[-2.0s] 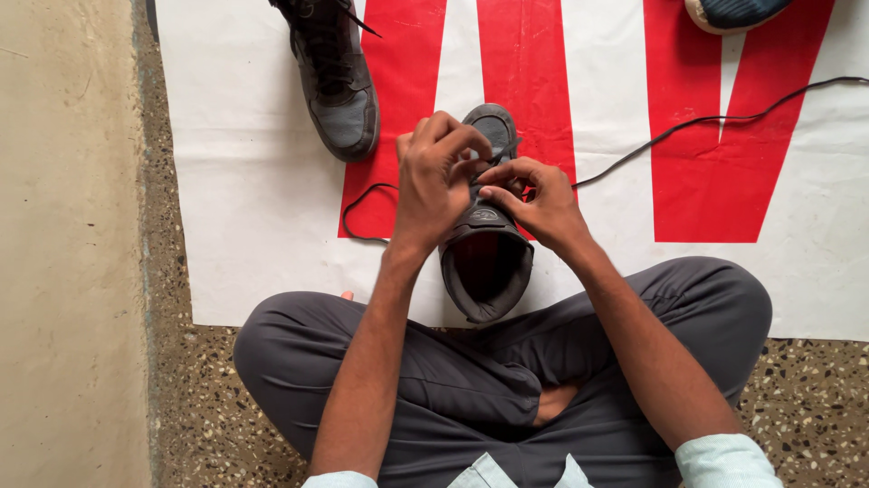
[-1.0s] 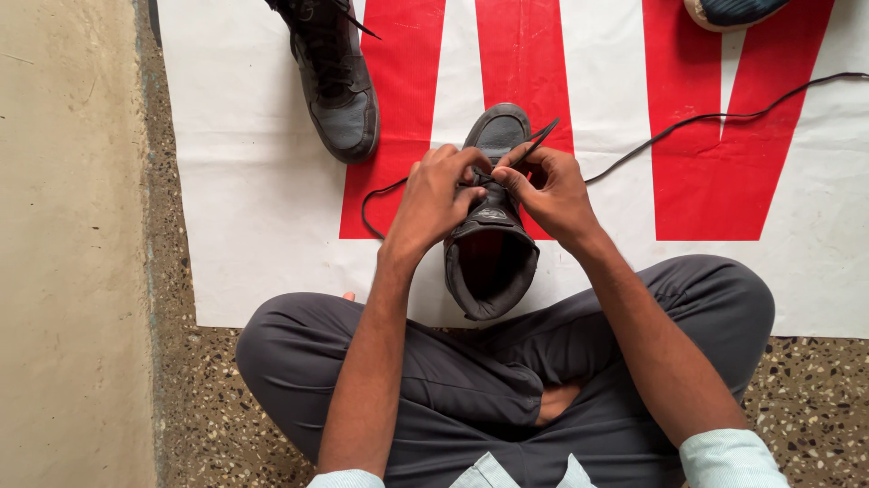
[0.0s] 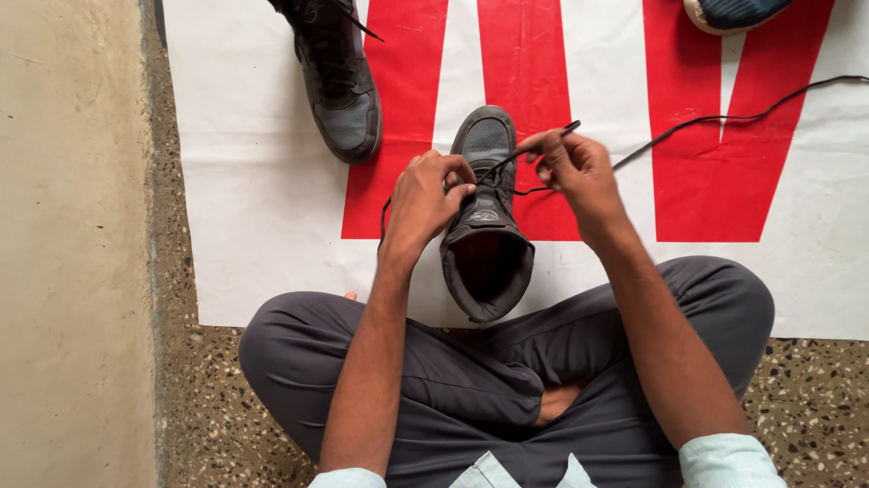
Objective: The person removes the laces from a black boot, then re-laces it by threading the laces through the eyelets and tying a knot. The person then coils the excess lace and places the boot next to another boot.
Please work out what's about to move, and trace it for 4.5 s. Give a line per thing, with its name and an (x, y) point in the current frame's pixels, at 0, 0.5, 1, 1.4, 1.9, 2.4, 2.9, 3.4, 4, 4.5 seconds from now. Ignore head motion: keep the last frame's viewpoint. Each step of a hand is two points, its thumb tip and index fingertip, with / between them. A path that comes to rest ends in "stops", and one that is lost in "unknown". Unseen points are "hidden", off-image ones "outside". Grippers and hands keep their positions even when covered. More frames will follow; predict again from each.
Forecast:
black shoelace: (500, 168) (488, 177) (485, 176) (502, 180) (487, 177) (494, 176) (501, 172) (504, 179) (477, 180) (475, 181)
left hand: (472, 190)/(468, 181) (466, 193)/(464, 182) (462, 181)/(471, 172) (495, 185)/(497, 181) (465, 196)/(445, 200) (463, 194)/(445, 202) (463, 194)/(445, 202) (472, 197)/(446, 197) (460, 193)/(448, 196) (462, 192)/(448, 195)
right hand: (545, 138)/(524, 151) (494, 182)/(491, 179) (482, 195)/(487, 181) (483, 194)/(487, 183) (479, 185)/(488, 185) (501, 170)/(507, 174) (543, 148)/(546, 158) (515, 166)/(540, 155) (477, 192)/(488, 184) (484, 190)/(482, 181)

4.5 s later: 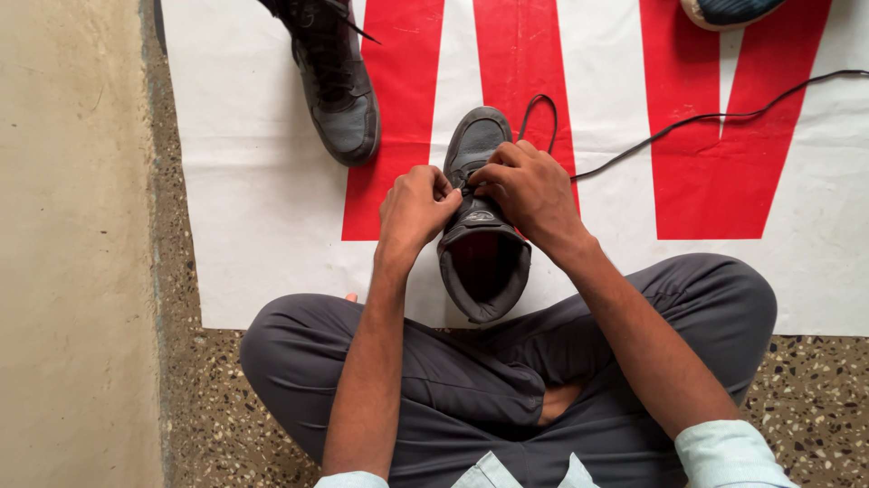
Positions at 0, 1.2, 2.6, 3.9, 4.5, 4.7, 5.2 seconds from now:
black shoelace: (471, 182) (501, 175) (511, 167) (520, 161) (515, 164) (515, 164) (499, 178)
left hand: (458, 193)/(444, 196) (456, 193)/(442, 196) (457, 192)/(441, 200) (459, 198)/(451, 183) (464, 197)/(453, 185) (461, 181)/(452, 177) (484, 185)/(477, 174)
right hand: (480, 190)/(478, 181) (528, 170)/(528, 166) (582, 137)/(583, 140) (840, 40)/(839, 41) (647, 89)/(650, 70) (564, 148)/(561, 138) (506, 195)/(512, 180)

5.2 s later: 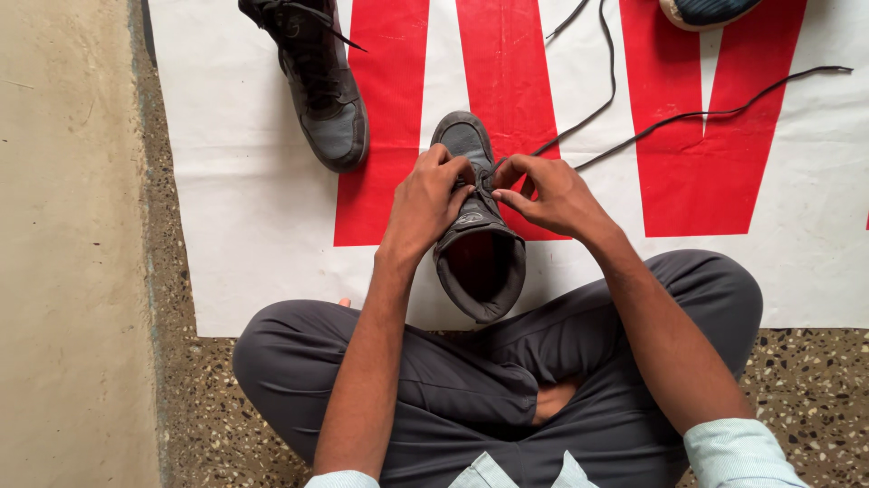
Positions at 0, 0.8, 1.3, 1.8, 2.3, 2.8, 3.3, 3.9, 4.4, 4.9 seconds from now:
left hand: (473, 187)/(466, 176) (463, 180)/(460, 178) (469, 183)/(464, 181) (458, 175)/(452, 175) (470, 178)/(462, 182) (450, 167)/(462, 176) (492, 184)/(464, 184) (458, 171)/(456, 174) (468, 152)/(457, 160) (475, 196)/(461, 187)
right hand: (495, 197)/(501, 181) (503, 183)/(508, 187) (506, 186)/(513, 193) (511, 189)/(513, 194) (522, 184)/(524, 195) (494, 189)/(500, 198) (519, 184)/(521, 197) (502, 187)/(507, 199) (520, 187)/(528, 200) (537, 183)/(543, 198)

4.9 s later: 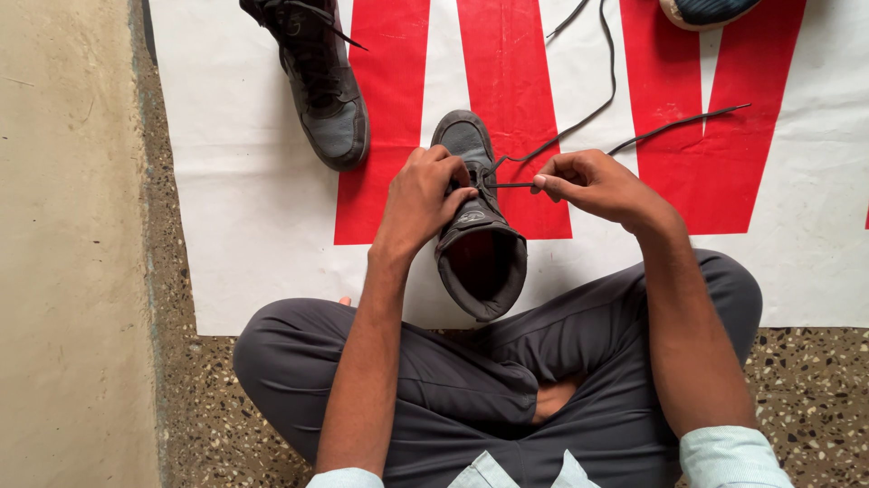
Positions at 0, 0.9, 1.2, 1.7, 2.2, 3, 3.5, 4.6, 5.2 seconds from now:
black shoelace: (496, 183) (496, 182) (495, 182) (487, 181) (480, 182) (462, 186) (458, 176) (471, 178) (475, 186)
left hand: (475, 195)/(461, 185) (466, 190)/(457, 184) (472, 186)/(465, 181) (460, 174)/(460, 183) (463, 181)/(459, 187) (395, 184)/(383, 191) (427, 163)/(417, 148) (493, 202)/(474, 172) (470, 197)/(455, 191)
right hand: (536, 182)/(542, 197) (538, 180)/(541, 192) (532, 184)/(536, 195) (503, 190)/(511, 192) (477, 199)/(479, 181) (478, 199)/(481, 184) (472, 191)/(478, 181) (473, 185)/(477, 175) (484, 194)/(483, 180)

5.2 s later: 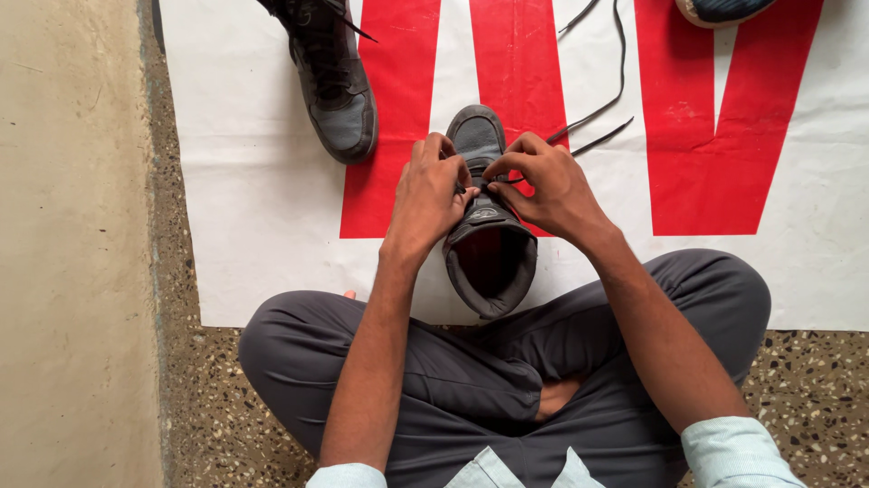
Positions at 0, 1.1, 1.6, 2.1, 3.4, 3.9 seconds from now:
black shoelace: (483, 182) (458, 177) (485, 180) (485, 180) (463, 178) (492, 175)
left hand: (477, 193)/(462, 186) (394, 183)/(374, 156) (490, 183)/(478, 175) (477, 177)/(471, 181) (397, 172)/(371, 142) (485, 187)/(477, 176)
right hand: (492, 190)/(492, 176) (491, 193)/(495, 184) (491, 193)/(496, 183) (491, 195)/(495, 182) (520, 181)/(521, 174) (506, 184)/(512, 182)

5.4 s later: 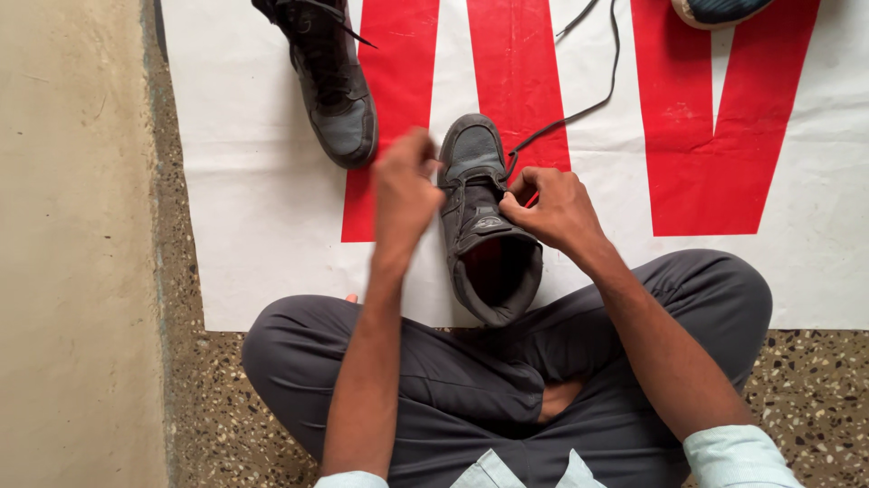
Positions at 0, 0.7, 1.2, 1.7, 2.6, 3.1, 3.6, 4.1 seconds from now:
black shoelace: (481, 174) (475, 172) (494, 180) (495, 179) (495, 181) (495, 185) (498, 185) (502, 186)
left hand: (427, 168)/(427, 159) (450, 174)/(434, 162) (468, 181)/(455, 165) (479, 185)/(472, 178) (483, 180)/(470, 179) (483, 187)/(479, 178) (486, 180)/(476, 178) (498, 189)/(477, 185)
right hand: (504, 200)/(516, 200) (502, 175)/(508, 156) (525, 177)/(533, 180) (522, 170)/(532, 183) (513, 180)/(519, 182) (511, 184)/(520, 187) stops

